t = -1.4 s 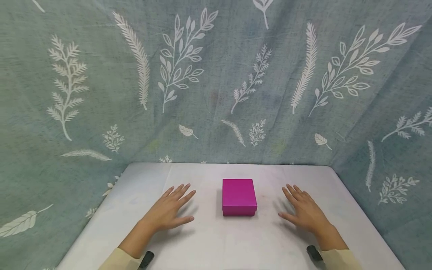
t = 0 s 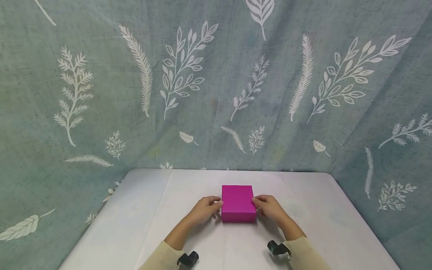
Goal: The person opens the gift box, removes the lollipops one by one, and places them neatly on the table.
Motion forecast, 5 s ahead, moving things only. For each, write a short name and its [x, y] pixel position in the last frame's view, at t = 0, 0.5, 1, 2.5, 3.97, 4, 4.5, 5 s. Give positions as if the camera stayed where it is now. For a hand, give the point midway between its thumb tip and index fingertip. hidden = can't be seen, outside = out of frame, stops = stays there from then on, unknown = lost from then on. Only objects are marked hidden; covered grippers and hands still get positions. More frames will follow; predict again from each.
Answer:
magenta gift box lid: [238, 200] [239, 200] [239, 199] [236, 188] [221, 188] [220, 189] [200, 199] [188, 212]
left hand: [214, 200] [216, 199] [216, 198] [213, 183] [195, 185] [194, 186] [176, 198] [164, 212]
right hand: [243, 199] [243, 198] [244, 198] [243, 185] [228, 187] [228, 187] [209, 199] [196, 213]

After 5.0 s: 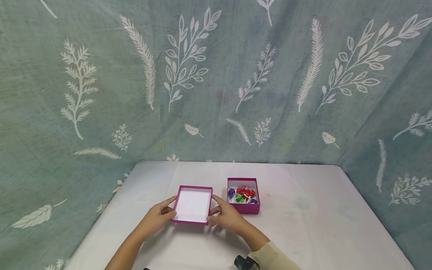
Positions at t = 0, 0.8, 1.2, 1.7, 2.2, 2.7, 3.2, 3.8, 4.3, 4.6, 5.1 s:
magenta gift box lid: [192, 205] [172, 218] [167, 219] [161, 220] [155, 222] stops
left hand: [169, 204] [149, 216] [143, 218] [136, 219] [131, 220] [131, 219] [159, 201] [197, 201] [218, 196] [221, 195] [224, 197]
right hand: [201, 206] [181, 220] [176, 221] [170, 220] [165, 221] [165, 222] [187, 226] [241, 200] [253, 196] [254, 196] [251, 191]

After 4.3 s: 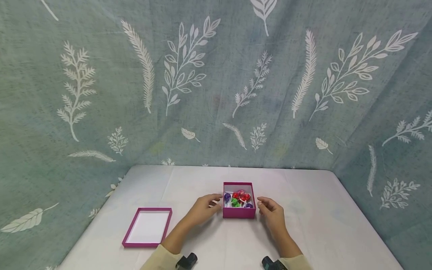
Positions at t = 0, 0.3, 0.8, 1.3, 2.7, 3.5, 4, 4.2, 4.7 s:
purple lollipop: [227, 197] [227, 197] [227, 197] [227, 197] [228, 195] [229, 186] [236, 184] [239, 182] [252, 183]
right hand: [249, 200] [250, 200] [247, 194] [230, 192] [218, 196] [220, 187] [226, 183] [230, 182] [243, 182]

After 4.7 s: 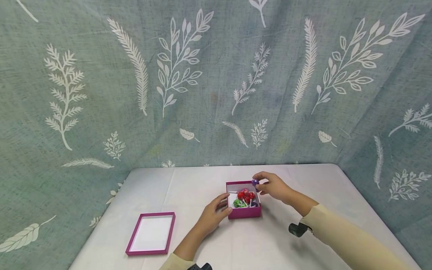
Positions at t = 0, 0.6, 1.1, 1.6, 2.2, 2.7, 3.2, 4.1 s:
purple lollipop: [255, 182] [269, 189] [271, 191] stops
right hand: [246, 182] [259, 187] [261, 190] [262, 189] [262, 189] [263, 185] [248, 187] [227, 190]

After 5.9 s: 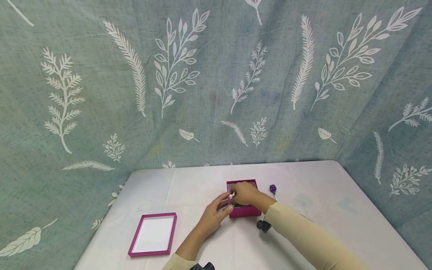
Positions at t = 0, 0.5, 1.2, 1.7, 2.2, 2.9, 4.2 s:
green lollipop: hidden [233, 194] [235, 192] [243, 187] [259, 182] [278, 183] [282, 186]
right hand: [222, 198] [223, 199] [225, 190] [231, 184] [246, 181] [266, 182] [271, 186]

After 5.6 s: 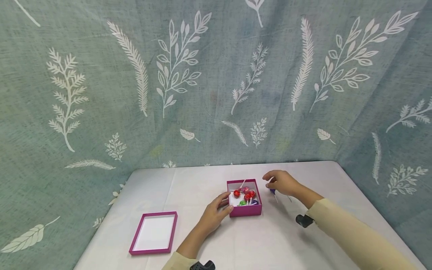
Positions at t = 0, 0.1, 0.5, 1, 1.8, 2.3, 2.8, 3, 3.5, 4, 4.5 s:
red lollipop: [237, 194] [237, 194] [237, 194] [237, 194] [236, 194] [236, 191] [237, 183] [238, 186] [238, 184] [242, 180] [250, 177]
right hand: [256, 182] [252, 183] [237, 187] [228, 190] [227, 193] [225, 190] [226, 185] [226, 186] [227, 185] [230, 180] [238, 178]

